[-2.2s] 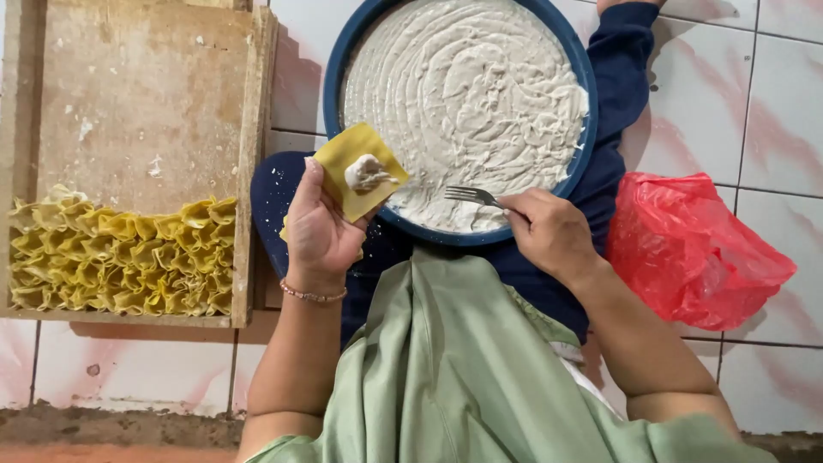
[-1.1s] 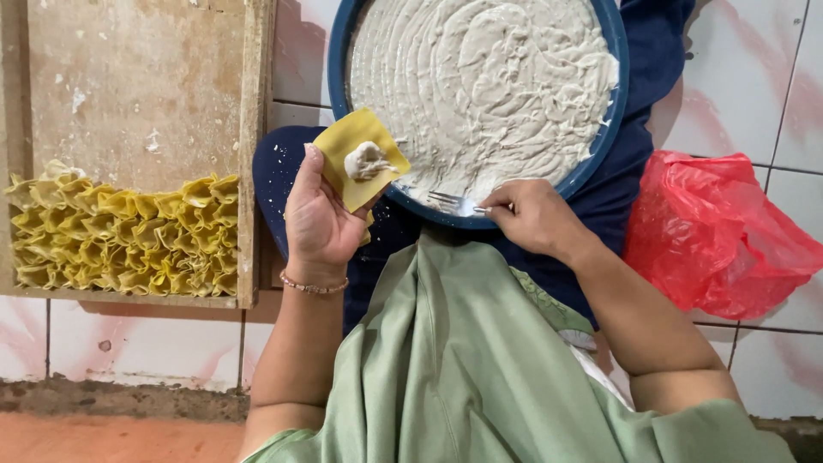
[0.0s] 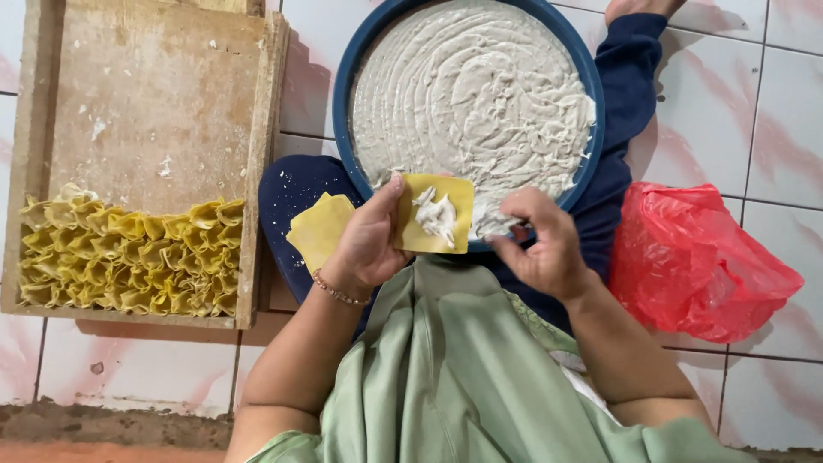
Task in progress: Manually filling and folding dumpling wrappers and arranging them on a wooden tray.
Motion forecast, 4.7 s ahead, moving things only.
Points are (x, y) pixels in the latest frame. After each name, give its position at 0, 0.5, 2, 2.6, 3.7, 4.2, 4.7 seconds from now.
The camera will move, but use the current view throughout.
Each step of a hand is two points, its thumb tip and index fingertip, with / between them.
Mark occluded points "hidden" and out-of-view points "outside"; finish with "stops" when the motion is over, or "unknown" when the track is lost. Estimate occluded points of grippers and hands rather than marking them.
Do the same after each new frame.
metal fork: (504, 226) (502, 228) (512, 220) (503, 231) (484, 227) (474, 223) (519, 201)
yellow dumpling wrapper: (435, 213) (452, 226) (460, 225) (462, 230) (451, 225) (447, 226) (460, 222)
left hand: (401, 173)/(440, 183) (439, 194)/(471, 203) (457, 224)/(469, 204) (469, 227)/(470, 210) (457, 218)/(463, 208) (453, 221)/(459, 212) (444, 218)/(453, 206)
right hand: (484, 235)/(501, 214) (482, 211)/(481, 215) (478, 217)/(483, 220) (476, 218)/(476, 222) (468, 211)/(463, 222) (454, 213)/(452, 219) (495, 205)/(483, 205)

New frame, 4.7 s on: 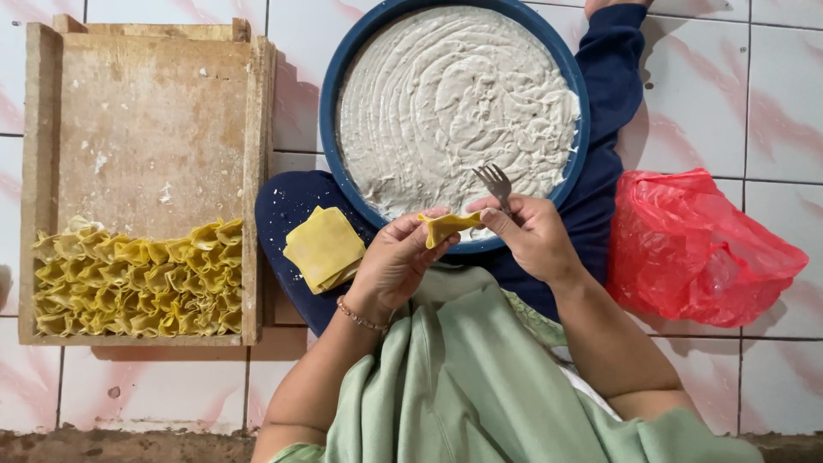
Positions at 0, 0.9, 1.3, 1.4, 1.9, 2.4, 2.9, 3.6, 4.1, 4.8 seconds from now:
metal fork: (504, 201) (473, 201) (475, 199) (478, 201) (479, 215) (463, 215) (475, 219) (485, 194) stops
yellow dumpling wrapper: (449, 225) (448, 212) (455, 211) (453, 211) (452, 213) (448, 212) (448, 217) (449, 218) (454, 221) (277, 201)
left hand: (433, 223)/(441, 210) (442, 222)/(435, 197) (442, 225)/(444, 202) (445, 226)/(450, 204) (449, 229)/(458, 216) (440, 227)/(442, 216) (443, 225)/(439, 207) (450, 222)/(443, 209) (450, 229)/(476, 227) (285, 209)/(287, 207)
right hand: (481, 206)/(470, 207) (444, 237)/(457, 199) (468, 218)/(464, 199) (465, 217)/(460, 201) (465, 213)/(465, 212) (457, 212)/(454, 213) (464, 216)/(458, 210) (462, 213)/(453, 204) (464, 220)/(463, 202) (468, 214)/(463, 201)

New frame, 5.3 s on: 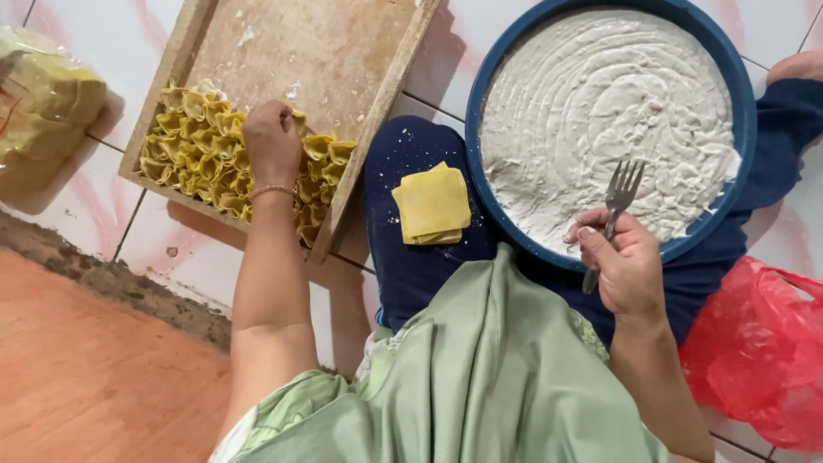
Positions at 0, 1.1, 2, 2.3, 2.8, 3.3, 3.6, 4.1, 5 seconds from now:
metal fork: (611, 221) (564, 216) (518, 200) (566, 205) (568, 228) (561, 229) (548, 228) (567, 225) (575, 221)
yellow dumpling wrapper: (433, 201) (437, 193) (416, 171) (444, 169) (464, 179) (466, 178) (468, 179) (465, 176) (533, 194)
left hand: (291, 121)/(292, 118) (453, 225)/(450, 210) (383, 163)/(393, 162) (422, 171)/(427, 157) (451, 168)/(457, 160) (453, 166)/(461, 155) (454, 167)/(461, 158) (448, 164)/(458, 156) (512, 168)/(537, 168)
right hand: (582, 228)/(583, 216) (579, 238)/(574, 220) (520, 213)/(511, 198) (585, 216)/(573, 206) (583, 241)/(569, 239) (574, 240)/(567, 237) (559, 241)/(557, 234) (578, 239)/(569, 225) (588, 234)/(588, 230)

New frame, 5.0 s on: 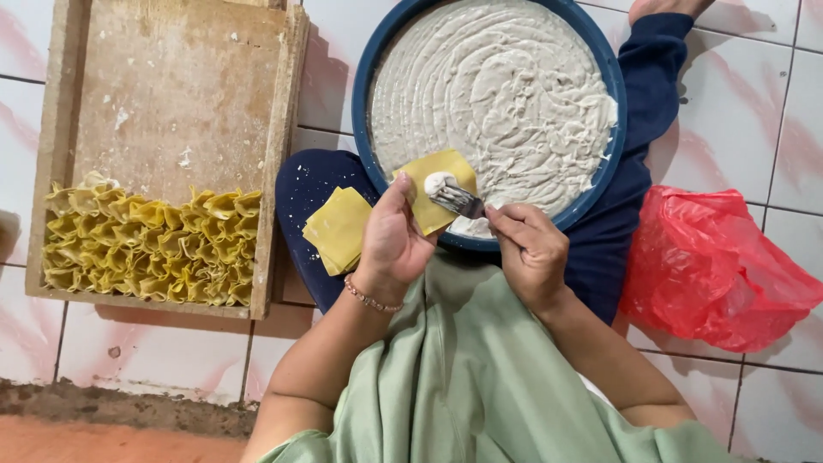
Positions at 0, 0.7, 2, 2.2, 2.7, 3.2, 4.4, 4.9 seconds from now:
metal fork: (473, 207) (516, 215) (514, 222) (511, 235) (499, 241) (481, 231) (519, 204) (510, 191)
yellow dumpling wrapper: (438, 190) (457, 200) (459, 225) (466, 232) (465, 231) (453, 227) (471, 223) (487, 209)
left hand: (407, 173)/(433, 165) (422, 172)/(451, 173) (465, 221)/(477, 200) (466, 226)/(475, 207) (469, 225)/(469, 211) (457, 223)/(462, 209) (469, 223)/(468, 204) (473, 217)/(476, 191)
right hand: (489, 215)/(486, 212) (493, 215)/(502, 206) (483, 218)/(492, 217) (481, 222)/(489, 230) (479, 221)/(475, 225) (468, 220)/(466, 226) (494, 218)/(493, 215) (492, 216)/(494, 198)

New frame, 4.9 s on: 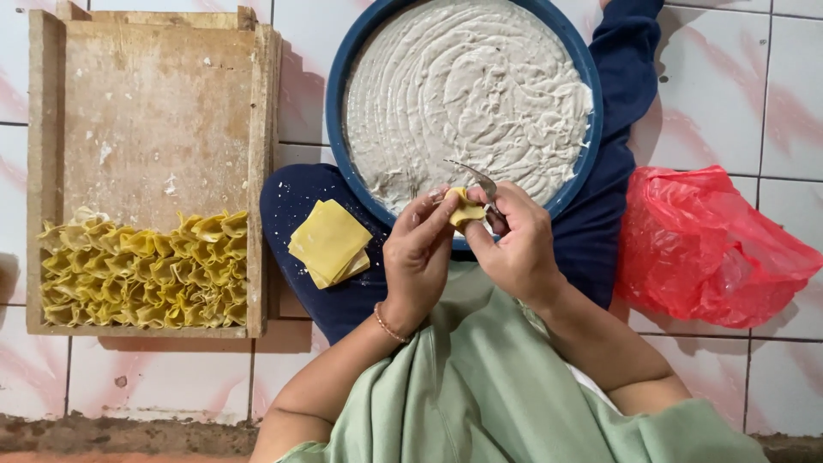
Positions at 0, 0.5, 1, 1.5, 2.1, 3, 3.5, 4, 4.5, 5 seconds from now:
metal fork: (487, 189) (488, 203) (481, 198) (487, 192) (459, 199) (475, 197) (473, 201) (459, 201) (455, 211) (452, 211)
yellow dumpling wrapper: (465, 210) (460, 215) (444, 213) (441, 212) (435, 222) (166, 206) (181, 218) (165, 226) stops
yellow dumpling wrapper: (329, 239) (329, 239) (329, 239) (329, 239) (329, 239) (329, 239) (329, 239) (337, 226) (330, 238) (311, 217)
left hand: (452, 219)/(451, 193) (453, 225)/(454, 201) (437, 215)/(435, 200) (437, 216)/(432, 207) (432, 234)/(448, 225) (156, 205)/(164, 206) (179, 225)/(182, 227) (347, 256)/(341, 236) (303, 233)/(306, 229) (273, 232)/(278, 204)
right hand: (472, 215)/(471, 198) (473, 210)/(467, 209) (464, 221)/(462, 200) (459, 211)/(461, 194) (451, 212)/(444, 212) (463, 203)/(456, 201) (460, 209)/(453, 203) (469, 211)/(460, 198) (466, 216)/(463, 217) (464, 217)/(461, 217)

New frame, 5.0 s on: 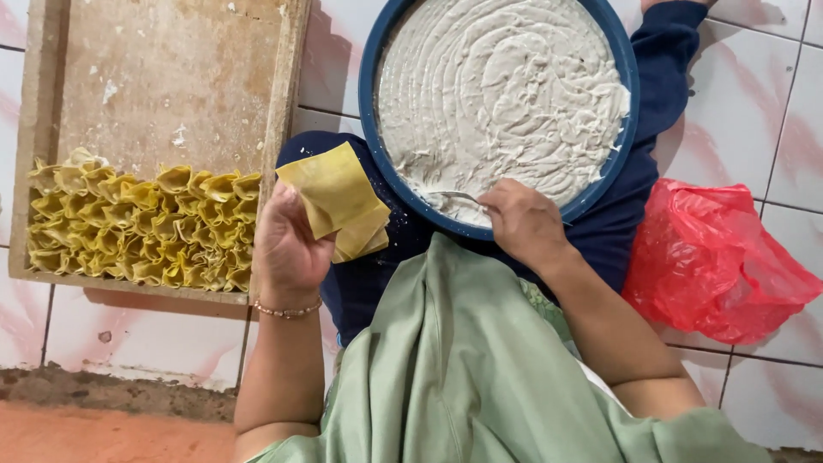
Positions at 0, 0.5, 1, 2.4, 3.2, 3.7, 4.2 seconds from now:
metal fork: (473, 199) (466, 212) (461, 203) (462, 211) (523, 205) (532, 209) (539, 215)
yellow dumpling wrapper: (329, 189) (357, 189) (357, 190) (365, 184) (484, 185) (469, 178) (469, 185)
left hand: (290, 199)/(297, 171) (342, 188)/(343, 170) (344, 187)/(346, 171) (347, 186)/(350, 173) (454, 169)/(478, 160) (437, 162)/(465, 152) (429, 185)/(446, 176)
right hand: (486, 207)/(482, 207) (478, 218)/(472, 216) (470, 211)/(464, 205) (471, 214)/(463, 210) (536, 213)/(535, 210) (546, 218)/(548, 211) (547, 219)/(547, 213)

